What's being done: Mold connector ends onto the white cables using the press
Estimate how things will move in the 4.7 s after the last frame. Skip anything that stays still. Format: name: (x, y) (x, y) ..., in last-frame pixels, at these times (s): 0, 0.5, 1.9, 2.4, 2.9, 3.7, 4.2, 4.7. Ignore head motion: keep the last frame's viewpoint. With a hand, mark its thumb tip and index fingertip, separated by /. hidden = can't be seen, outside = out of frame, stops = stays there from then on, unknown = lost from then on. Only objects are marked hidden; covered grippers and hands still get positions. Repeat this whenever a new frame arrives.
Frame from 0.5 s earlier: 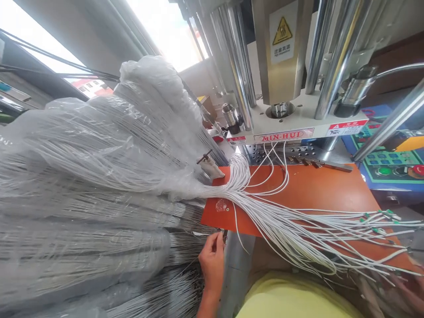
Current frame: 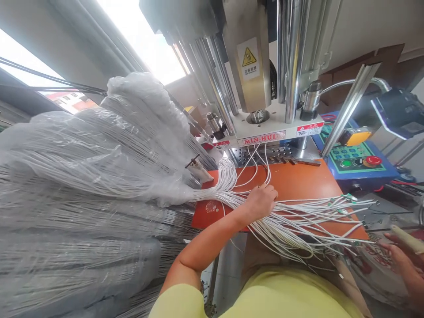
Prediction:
long metal connector jig bar: (298, 161) (298, 161) (298, 161) (298, 161) (298, 161) (291, 174) (293, 177) (292, 179)
small bunch of white cables: hidden (287, 190) (291, 213) (308, 203) (301, 196) (283, 192) (289, 195) (289, 194)
left hand: (275, 202)/(276, 200) (270, 189)/(271, 187) (302, 240)/(298, 228) (316, 212)/(313, 218) (314, 194)/(308, 199) (290, 191)/(291, 192) (290, 196)/(294, 197) (294, 194)/(295, 196)

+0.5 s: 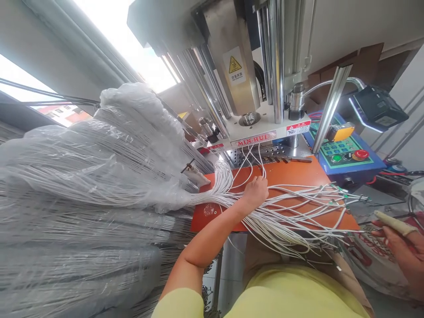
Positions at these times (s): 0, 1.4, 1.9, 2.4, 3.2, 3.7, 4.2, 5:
long metal connector jig bar: (291, 159) (291, 159) (291, 159) (291, 159) (285, 171) (286, 174) stops
small bunch of white cables: (282, 188) (284, 210) (299, 198) (292, 192) (276, 189) (282, 193) (282, 192) (276, 188)
left hand: (265, 188)/(266, 186) (293, 234)/(291, 223) (306, 206)/(305, 213) (305, 190)/(300, 195) (283, 188)/(284, 189) (284, 194)/(288, 194) (287, 191)/(288, 193) (283, 184)/(284, 181)

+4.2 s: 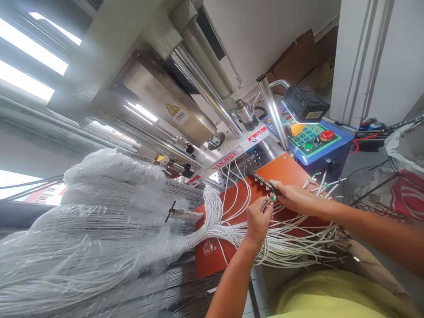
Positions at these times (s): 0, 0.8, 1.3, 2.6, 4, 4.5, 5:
small bunch of white cables: (268, 204) (261, 203) (263, 205) (258, 209) stops
left hand: (272, 202)/(275, 203) (266, 196)/(267, 192) (268, 198)/(270, 196) (255, 191)/(253, 188) (260, 192)/(263, 193) (260, 191)/(264, 192) (257, 186)/(256, 182)

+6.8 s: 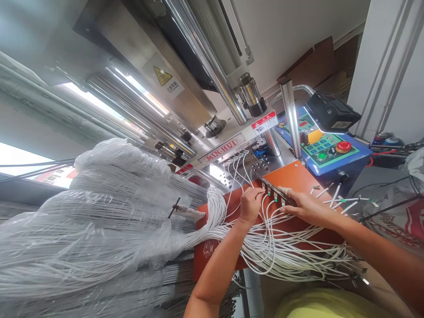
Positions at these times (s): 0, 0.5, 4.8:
long metal connector jig bar: (279, 193) (279, 193) (292, 200)
left hand: (261, 192)/(266, 191) (261, 192)/(266, 191) (172, 187)/(170, 195)
right hand: (282, 208)/(277, 195) (282, 208)/(277, 197) (297, 167)/(308, 169)

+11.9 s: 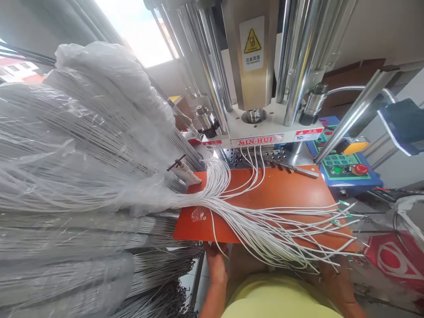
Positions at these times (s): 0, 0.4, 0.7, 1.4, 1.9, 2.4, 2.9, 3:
small bunch of white cables: hidden hidden (289, 213) (282, 188) (285, 200) (299, 195) (304, 202) (306, 200)
left hand: (227, 237)/(217, 231) (212, 253)/(208, 244) (303, 247)/(295, 223) (288, 233)/(282, 210) (294, 215)/(297, 209) (317, 210)/(317, 213) (322, 210)/(311, 209) (325, 210)/(308, 206)

